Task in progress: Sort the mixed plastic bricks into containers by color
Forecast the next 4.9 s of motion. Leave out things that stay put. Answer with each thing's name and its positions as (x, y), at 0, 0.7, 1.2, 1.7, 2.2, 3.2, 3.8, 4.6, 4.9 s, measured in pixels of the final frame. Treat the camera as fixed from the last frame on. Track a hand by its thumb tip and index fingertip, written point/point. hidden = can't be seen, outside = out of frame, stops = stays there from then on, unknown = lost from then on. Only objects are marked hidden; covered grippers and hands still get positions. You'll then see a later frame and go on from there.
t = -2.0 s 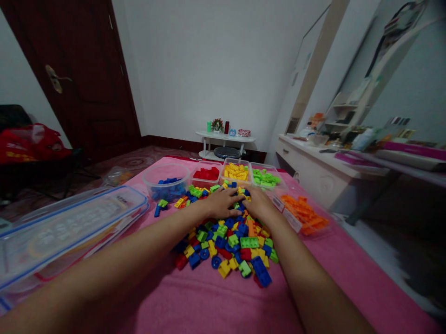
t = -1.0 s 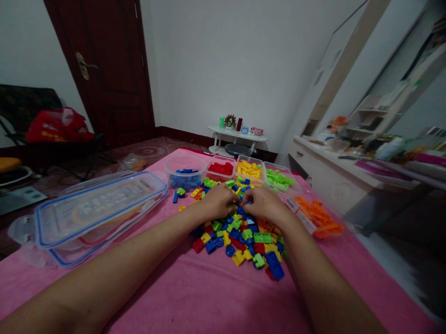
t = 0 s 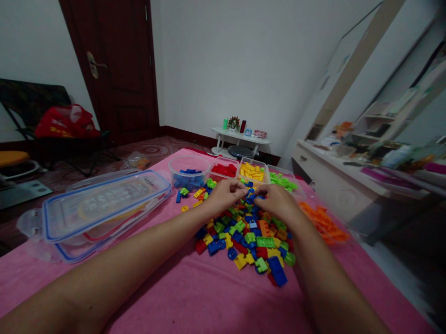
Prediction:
pile of mixed bricks: (240, 230) (240, 230) (240, 230) (240, 230) (240, 230) (240, 230) (231, 225) (228, 229) (227, 229)
small blue brick: (249, 192) (221, 172) (180, 169) (182, 169) hidden hidden hidden hidden hidden
left hand: (247, 193)/(247, 194) (226, 166)/(229, 167) (214, 172)/(217, 169) unknown
right hand: (257, 199)/(254, 196) (245, 185)/(243, 182) (242, 191)/(239, 190) (240, 194)/(237, 193) (240, 209)/(237, 201) (277, 172)/(285, 161) (229, 191)/(223, 186) (207, 193)/(210, 184) (208, 204)/(223, 199)

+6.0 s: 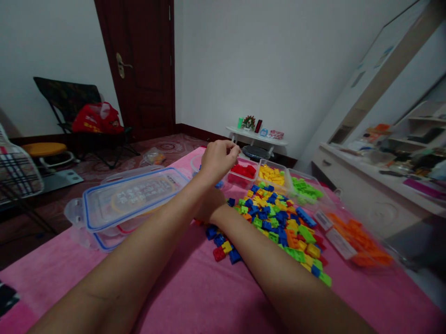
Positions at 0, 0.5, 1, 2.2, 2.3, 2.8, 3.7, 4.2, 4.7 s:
pile of mixed bricks: (273, 227) (272, 229) hidden (288, 238) (287, 240) (293, 239) (278, 248) stops
round clear tub of blue bricks: (197, 168) (197, 168) (197, 168) (197, 168) (197, 168) (197, 168) (197, 168) (219, 184) (218, 183)
left hand: (236, 149)/(240, 154) (238, 151)/(241, 154) (238, 148)/(241, 152) (248, 182)/(246, 185) (254, 180)/(251, 186) (224, 219)/(225, 205) (254, 181)/(255, 173) (236, 184)/(232, 186) unknown
right hand: (188, 207)/(192, 194) (193, 198)/(193, 195) unknown

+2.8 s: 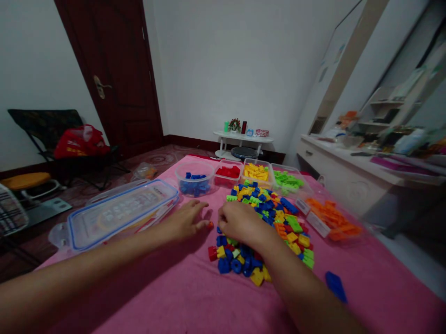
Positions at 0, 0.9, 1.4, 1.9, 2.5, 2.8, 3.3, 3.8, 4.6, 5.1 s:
pile of mixed bricks: (268, 225) (252, 236) stops
round clear tub of blue bricks: (194, 179) (194, 179) (199, 187) stops
small bunch of green bricks: hidden hidden hidden hidden (308, 260) (308, 260) (308, 260) (313, 262) (309, 244) (247, 181)
left hand: (209, 220)/(211, 206) (233, 179)/(234, 172) (218, 185)/(216, 187) unknown
right hand: (223, 221)/(221, 223) (262, 191)/(262, 195) (259, 194)/(261, 198) (268, 185)/(268, 188) (317, 261)/(318, 247) (334, 271)/(330, 270) (289, 221)/(296, 218) (316, 269)/(302, 254) (305, 249)/(300, 244) (238, 181)/(243, 188)

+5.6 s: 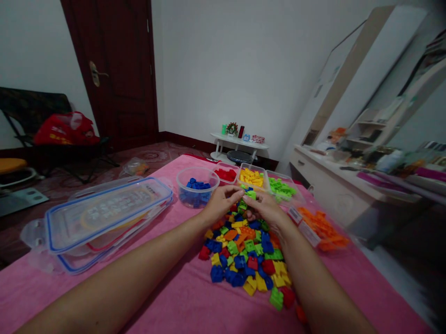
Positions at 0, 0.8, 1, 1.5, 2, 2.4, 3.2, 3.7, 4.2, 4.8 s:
small bunch of green bricks: (249, 194) (239, 202) (235, 204) (208, 169) (209, 171) (207, 178) (204, 199) stops
left hand: (245, 193)/(246, 194) (238, 184)/(249, 198) (246, 190)/(247, 197) (215, 170)/(211, 172) (215, 174)/(212, 174) (213, 181)/(207, 181) (213, 182)/(211, 182) (226, 181)/(230, 179) (256, 226)/(259, 216) (253, 219)/(256, 216)
right hand: (241, 197)/(243, 201) (239, 200)/(239, 191) (242, 195)/(241, 187) (263, 186)/(261, 185) (251, 213)/(250, 209) (250, 220)/(248, 214) (250, 220)/(251, 217) (257, 206)/(260, 207) (264, 210)/(262, 207) (258, 216)/(260, 214)

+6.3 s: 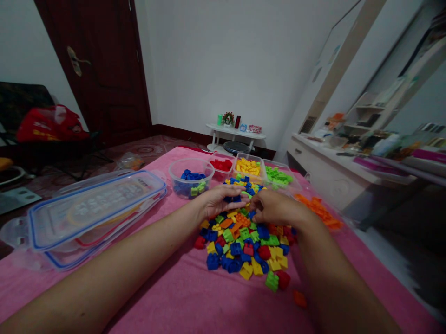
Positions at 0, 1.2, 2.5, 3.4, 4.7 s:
small bunch of blue bricks: (233, 199) (200, 176) hidden hidden hidden
handful of blue bricks: hidden hidden (257, 195) (251, 188) (244, 184)
left hand: (240, 192)/(244, 189) (206, 163)/(207, 160) (232, 201)/(237, 197) (232, 201)/(238, 197) (245, 193)/(245, 194)
right hand: (257, 219)/(254, 212) (263, 182)/(261, 182) (260, 201)/(261, 197) (255, 194)/(252, 187) (246, 190)/(246, 189)

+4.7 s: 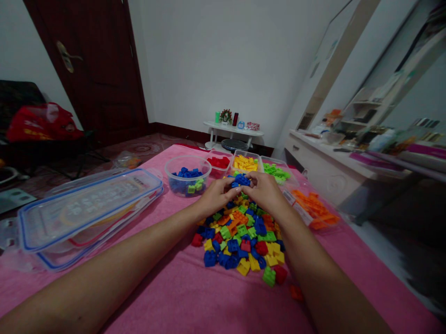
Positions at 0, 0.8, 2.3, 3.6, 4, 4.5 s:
right hand: (243, 187)/(243, 185) (241, 188)/(238, 188) (238, 195)/(237, 189) (235, 197)/(236, 190) stops

